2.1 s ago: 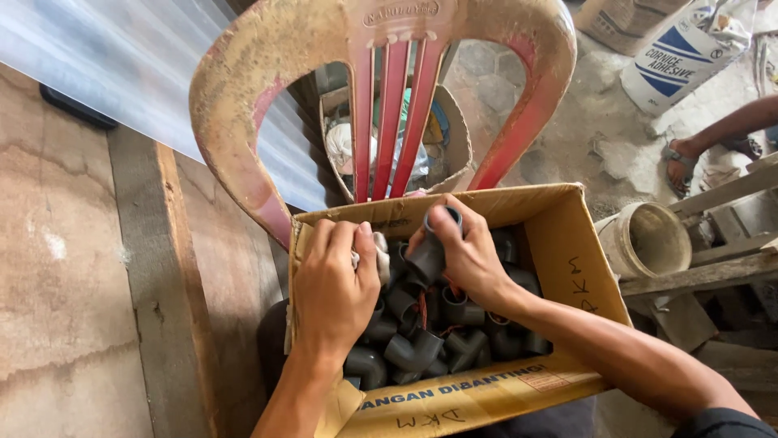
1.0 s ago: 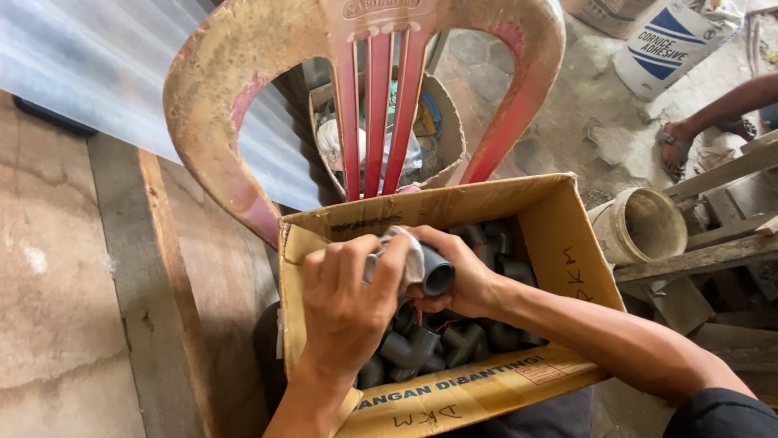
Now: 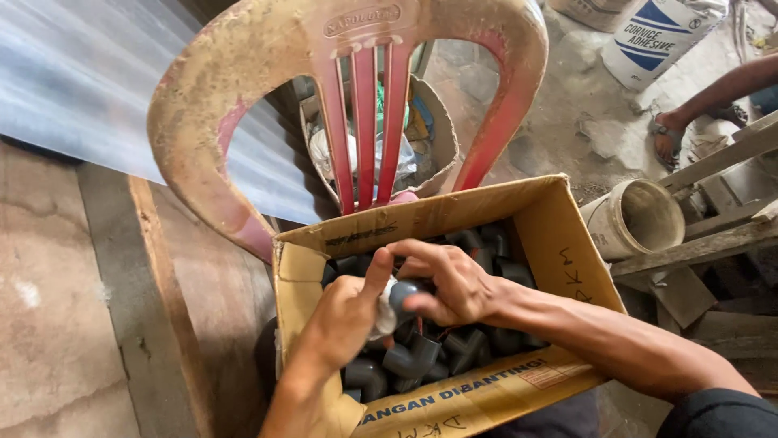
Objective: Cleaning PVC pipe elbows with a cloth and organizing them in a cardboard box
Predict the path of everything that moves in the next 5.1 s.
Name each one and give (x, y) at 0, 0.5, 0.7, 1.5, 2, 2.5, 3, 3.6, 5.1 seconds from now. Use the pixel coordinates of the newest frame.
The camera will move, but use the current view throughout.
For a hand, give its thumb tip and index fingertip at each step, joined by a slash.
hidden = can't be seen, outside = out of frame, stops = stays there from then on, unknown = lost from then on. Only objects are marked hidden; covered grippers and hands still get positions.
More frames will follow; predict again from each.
white cleaning cloth: (383, 311) (382, 282) (368, 274) (356, 267) (359, 280) (372, 291) (384, 300) (379, 299) (382, 287)
gray PVC elbow: (402, 296) (405, 267) (395, 244) (416, 258) (405, 249) (401, 272) (432, 305) (401, 253) (427, 287)
left hand: (384, 252)/(388, 335) (371, 242)/(381, 290) (353, 234)/(363, 276) (376, 259)/(363, 224) (368, 265)/(367, 262) (378, 279)/(376, 278) (394, 298)/(386, 296) (385, 289)/(380, 287) (393, 293)/(389, 247)
right hand: (412, 309)/(399, 248) (408, 266)/(404, 231) (405, 231)/(405, 209) (405, 219)/(396, 245) (406, 287)/(384, 219) (399, 235)/(418, 254) (406, 288)/(431, 297) (403, 257)/(411, 248) (417, 277)/(402, 278)

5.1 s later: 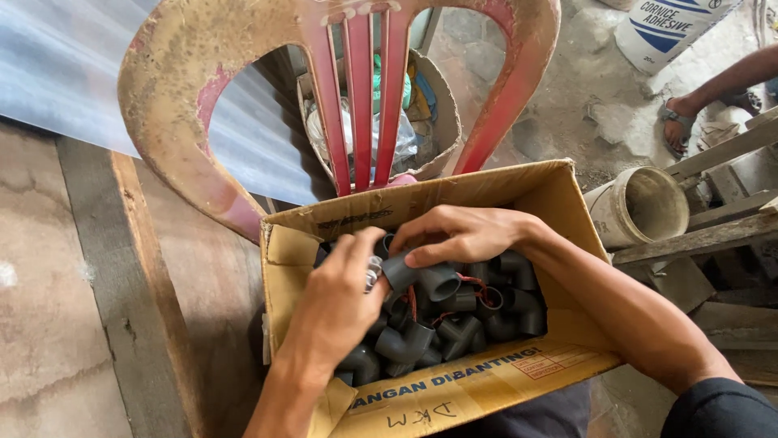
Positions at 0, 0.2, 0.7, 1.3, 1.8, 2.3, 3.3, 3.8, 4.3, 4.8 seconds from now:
white cleaning cloth: (373, 273) (393, 308) (374, 318) (388, 307) (477, 322) (470, 328) stops
gray PVC elbow: (419, 273) (421, 274) (395, 283) (436, 260) (417, 292) (433, 244) (429, 218) (395, 284) (356, 258) (356, 255)
red plastic string: (468, 281) (468, 281) (468, 281) (468, 281) (461, 285) (454, 289) (370, 259) (389, 258) (365, 304) (371, 292)
left hand: (385, 278)/(381, 231) (382, 287)/(391, 278) (379, 290)/(381, 309) (387, 277)/(379, 299) (459, 288)/(472, 257) (415, 296)/(430, 301) (347, 262)/(369, 252) (345, 269)/(347, 229) (364, 247)/(358, 274) (365, 256)/(354, 256)
right hand: (409, 263)/(394, 264) (403, 259)/(432, 285) (395, 315)/(381, 268) (399, 261)/(415, 267) (372, 300)/(412, 298) (406, 230)/(422, 255) (410, 187)/(451, 221) (369, 225)/(374, 284) (375, 227)/(427, 292) (388, 246)/(436, 278)

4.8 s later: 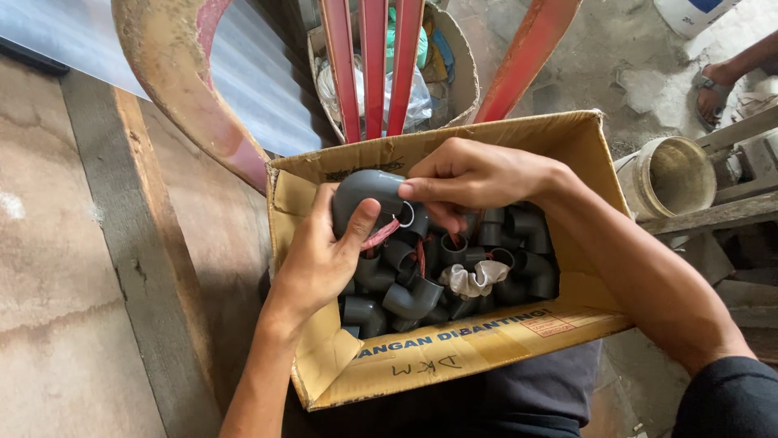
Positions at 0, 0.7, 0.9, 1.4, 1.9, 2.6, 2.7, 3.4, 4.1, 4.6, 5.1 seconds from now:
gray PVC elbow: (367, 198) (391, 236) (371, 261) (375, 276) (350, 274) (365, 288) (380, 288) (380, 296) (356, 313) (366, 314) (369, 318)
red plastic string: (382, 234) (393, 207) (342, 182) (202, 133) (124, 148) (116, 104) (184, 103) hidden (204, 107) (400, 160) (437, 175)
gray PVC elbow: hidden hidden hidden (412, 291) (406, 287) (422, 265) (432, 282) hidden hidden (443, 286) (443, 286)
left hand: (377, 199)/(364, 203) (401, 239)/(414, 253) (367, 211)/(393, 256) (269, 190)/(316, 216) (191, 200)/(238, 227) (210, 195)/(269, 233) (256, 194)/(313, 225) (293, 203)/(341, 247) (303, 187)/(356, 218) (394, 225)/(394, 220) (358, 260)/(372, 238)
right hand: (401, 189)/(450, 224) (435, 200)/(470, 227) (406, 242)/(375, 185) (410, 311)/(408, 284) (439, 351)/(400, 341) (443, 301)/(382, 230) (452, 338)/(376, 259) (411, 313)/(372, 287) (369, 273)/(364, 290) (388, 200)/(393, 225) (425, 210)/(431, 216)

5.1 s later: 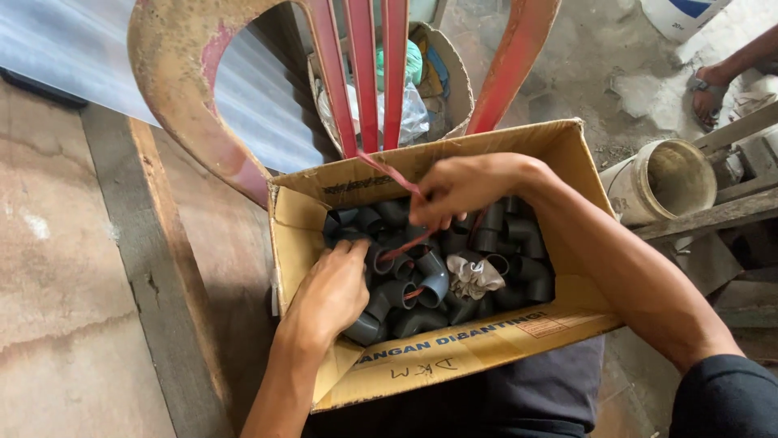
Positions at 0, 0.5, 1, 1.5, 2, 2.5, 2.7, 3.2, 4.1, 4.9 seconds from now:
white cleaning cloth: (474, 276) (474, 276) (474, 276) (474, 276) (474, 276) (348, 219) (328, 198) (343, 210) (369, 208) (281, 186)
gray PVC elbow: hidden hidden hidden hidden (460, 261) (374, 172) (397, 146) (386, 195) (396, 192) (407, 203)
red plastic string: (407, 189) (390, 252) (360, 221) (377, 236) stops
left hand: (354, 271)/(367, 250) (363, 276)/(374, 255) (377, 276)/(383, 264) (415, 305)/(410, 291) (412, 278)/(416, 269) (362, 222)/(355, 188) (348, 209)/(335, 180) (358, 221)/(353, 216) (400, 235)/(394, 210) (316, 224)/(312, 194)
right hand: (413, 221)/(420, 227) (402, 231)/(394, 224) (396, 262)/(379, 235) (469, 316)/(409, 237) (465, 291)/(440, 244) (384, 181)/(394, 155) (402, 148)/(384, 118) (404, 187)/(382, 171) (418, 171)/(385, 188) (415, 175)/(368, 189)

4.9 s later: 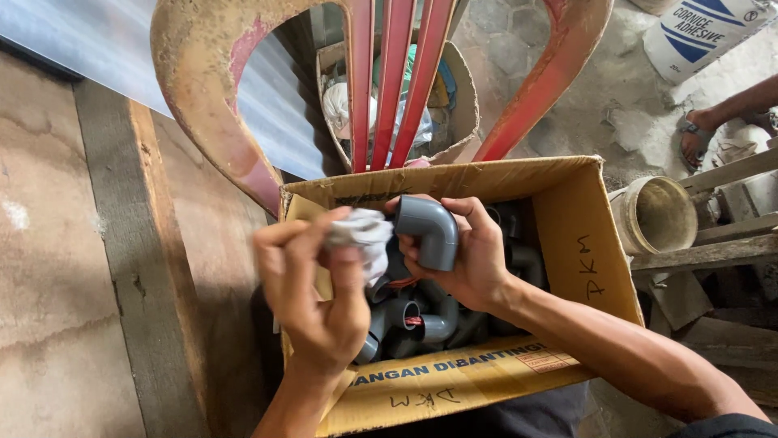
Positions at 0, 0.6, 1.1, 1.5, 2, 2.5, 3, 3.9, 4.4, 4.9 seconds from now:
white cleaning cloth: (362, 241) (410, 238) (396, 230) (422, 225) (434, 241) (412, 227) (401, 221) (436, 261) (375, 241) (388, 231)
gray PVC elbow: (429, 227) (429, 251) (427, 251) (423, 257) (406, 242) (423, 263) (420, 261) (395, 237) (420, 261) (419, 269)
left hand: (345, 250)/(341, 215) (405, 251)/(407, 219) (396, 246)/(387, 227) (411, 255)/(405, 233) (425, 268)/(421, 252) (412, 252)/(402, 237) (403, 248)/(393, 233) (434, 277)/(420, 266) (381, 234)/(367, 210) (393, 238)/(381, 213)
right hand: (442, 200)/(388, 207) (427, 211)/(392, 217) (429, 209)/(396, 217) (425, 224)/(392, 227) (418, 224)/(399, 238) (427, 223)/(404, 236) (420, 224)/(405, 241) (411, 232)/(394, 230) (418, 230)/(395, 233) (404, 248)/(379, 229)

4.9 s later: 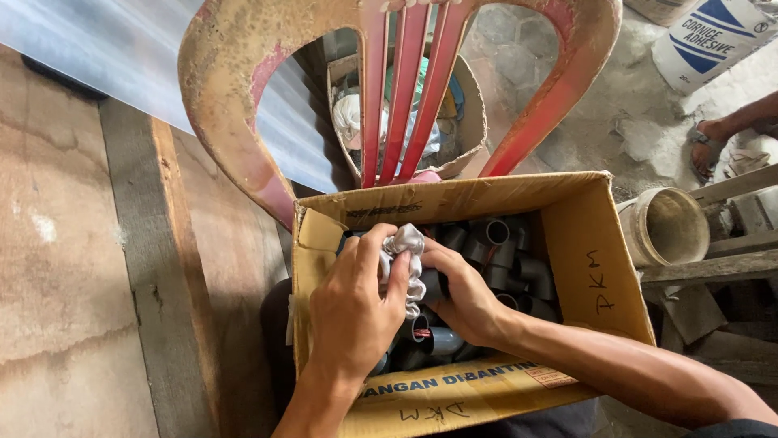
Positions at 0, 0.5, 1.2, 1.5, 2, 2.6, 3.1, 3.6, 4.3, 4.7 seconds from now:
white cleaning cloth: (406, 258) (412, 257) (448, 283) (413, 251) (411, 250) (368, 238) (398, 245) (384, 233) (372, 258) (373, 260)
gray PVC elbow: (429, 283) (429, 289) (411, 255) (437, 278) (432, 263) (411, 262) (396, 233) (423, 234) (389, 235) (391, 238)
red plastic string: (421, 332) (421, 332) (421, 332) (421, 332) (421, 332) (421, 332) (421, 332) (421, 332) (421, 332) (436, 266)
left hand: (405, 254)/(393, 231) (422, 282)/(415, 264) (447, 308)/(448, 304) (419, 268)/(418, 257) (433, 292)/(414, 257) (396, 245)/(378, 236) (415, 264)/(412, 261) (393, 253)/(394, 239) (412, 254)/(391, 213) (417, 257)/(392, 222)
right hand: (414, 262)/(389, 243) (417, 243)/(416, 259) (435, 221)/(400, 249) (427, 233)/(409, 251) (428, 233)/(407, 244) (415, 242)/(395, 239) (420, 242)/(394, 220) (408, 258)/(411, 235) (413, 246)/(398, 228) (400, 272)/(406, 225)

